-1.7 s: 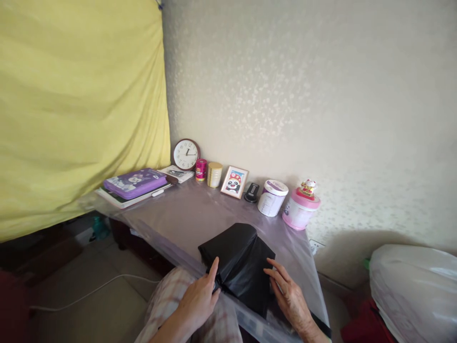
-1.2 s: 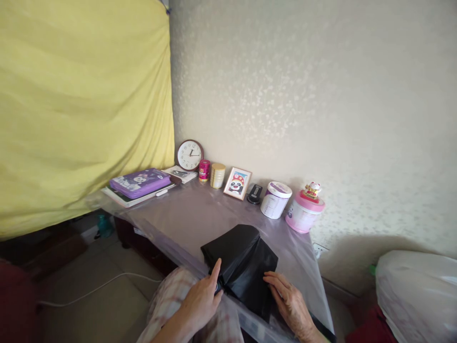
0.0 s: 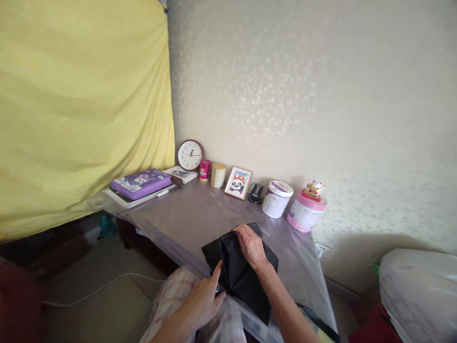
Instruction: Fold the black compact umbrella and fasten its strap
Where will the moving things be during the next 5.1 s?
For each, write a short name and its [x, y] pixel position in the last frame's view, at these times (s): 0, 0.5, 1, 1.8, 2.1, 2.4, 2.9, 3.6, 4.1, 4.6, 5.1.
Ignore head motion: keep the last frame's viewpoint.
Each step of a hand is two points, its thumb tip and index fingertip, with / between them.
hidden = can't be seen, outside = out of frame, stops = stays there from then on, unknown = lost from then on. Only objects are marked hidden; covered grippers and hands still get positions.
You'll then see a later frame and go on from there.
left hand: [221, 292]/[220, 263] [222, 291]/[216, 255] [219, 291]/[230, 261] [219, 291]/[224, 259] [219, 291]/[224, 259] [219, 290]/[222, 258] [219, 287]/[220, 257] [221, 285]/[219, 256] [221, 290]/[219, 266] [220, 292]/[227, 261] [219, 291]/[224, 263]
right hand: [238, 232]/[232, 232] [231, 235]/[227, 238] [230, 235]/[226, 238] [241, 232]/[237, 232] [244, 234]/[239, 232] [241, 231]/[236, 232] [280, 257]/[274, 252] [269, 261]/[260, 257] [234, 232]/[228, 232] [229, 236]/[226, 238] [236, 246]/[231, 245]

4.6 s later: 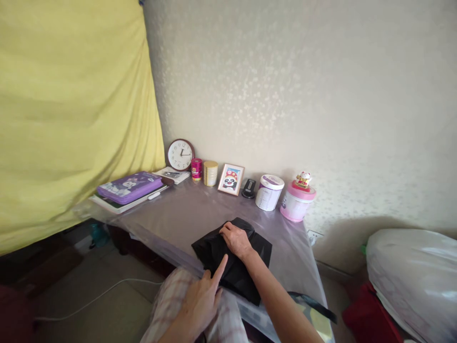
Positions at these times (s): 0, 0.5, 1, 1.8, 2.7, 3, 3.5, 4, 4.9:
left hand: [216, 287]/[222, 256] [216, 285]/[219, 258] [215, 285]/[218, 259] [217, 281]/[216, 255] [218, 278]/[213, 255] [216, 280]/[214, 257] [215, 281]/[210, 251] [211, 283]/[216, 258] [212, 282]/[213, 255]
right hand: [223, 232]/[220, 234] [230, 241]/[225, 240] [227, 246]/[223, 244] [275, 242]/[270, 240] [247, 236]/[240, 233] [231, 225]/[225, 224] [220, 231]/[218, 233] [217, 250]/[213, 248] [248, 224]/[242, 223]

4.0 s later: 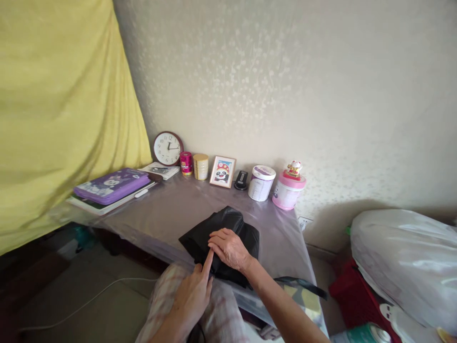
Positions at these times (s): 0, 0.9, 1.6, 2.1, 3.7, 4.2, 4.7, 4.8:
black compact folding umbrella: [220, 245] [221, 246] [221, 243] [221, 243] [228, 226] [225, 233] [223, 231] [222, 230]
right hand: [211, 244]/[207, 242] [241, 216]/[236, 215] [237, 260]/[229, 263] [239, 233]/[237, 229] [248, 213]/[241, 209] [238, 211]/[252, 199] [230, 215]/[249, 201] [228, 217]/[248, 202]

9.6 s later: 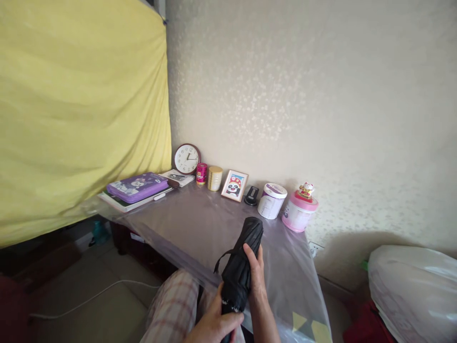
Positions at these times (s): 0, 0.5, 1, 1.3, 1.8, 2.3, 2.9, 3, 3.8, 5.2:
black compact folding umbrella: [240, 265] [241, 268] [240, 267] [238, 270] [237, 268] [232, 263] [229, 260] [228, 263] [227, 270] [225, 262]
left hand: [242, 317]/[240, 290] [237, 317]/[229, 270] [232, 316]/[224, 274] [234, 311]/[218, 266] [244, 288]/[230, 261] [229, 286]/[225, 254] [223, 275]/[229, 249] [223, 277]/[229, 252] [222, 283]/[232, 262] [216, 275]/[213, 253]
right hand: [247, 245]/[252, 236] [248, 246]/[251, 243] [241, 249]/[249, 243] [244, 248]/[246, 246] [239, 251]/[244, 243] [231, 252]/[239, 235] [242, 259]/[240, 263] [241, 262]/[240, 266] [243, 264]/[240, 266] unknown

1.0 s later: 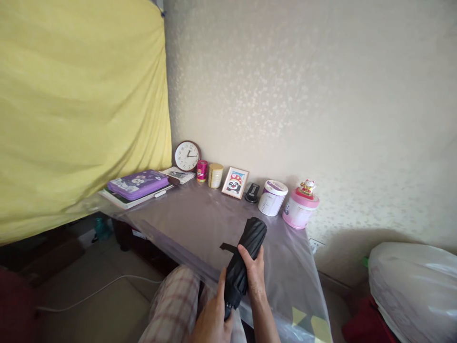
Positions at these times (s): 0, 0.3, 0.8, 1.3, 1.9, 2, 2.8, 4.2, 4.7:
black compact folding umbrella: [241, 263] [239, 266] [237, 264] [232, 259] [230, 256] [229, 259] [228, 266] [225, 258] [225, 260]
left hand: [232, 311]/[224, 270] [234, 306]/[219, 262] [244, 284]/[230, 257] [230, 282]/[225, 250] [224, 271]/[229, 246] [224, 273]/[229, 248] [222, 279]/[233, 258] [217, 271]/[214, 250] [215, 273]/[214, 251]
right hand: [241, 245]/[250, 240] [245, 245]/[246, 243] [240, 247]/[245, 240] [232, 248]/[239, 232] [242, 255]/[240, 259] [242, 259]/[241, 262] [243, 260]/[241, 262] unknown

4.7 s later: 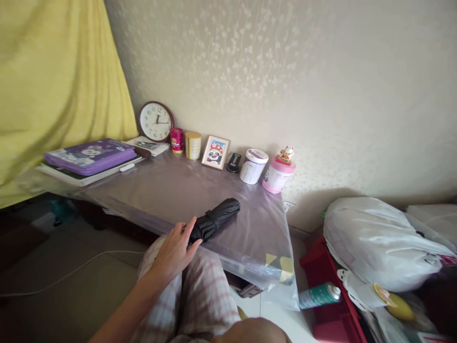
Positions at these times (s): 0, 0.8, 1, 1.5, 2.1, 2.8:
black compact folding umbrella: [207, 225] [205, 224] [205, 224] [207, 222] [202, 215] [211, 219]
left hand: [197, 237]/[195, 219] [195, 243]/[206, 221] [192, 243]/[204, 221] [189, 239]/[198, 213] [192, 221]/[189, 225] [181, 247]/[188, 222]

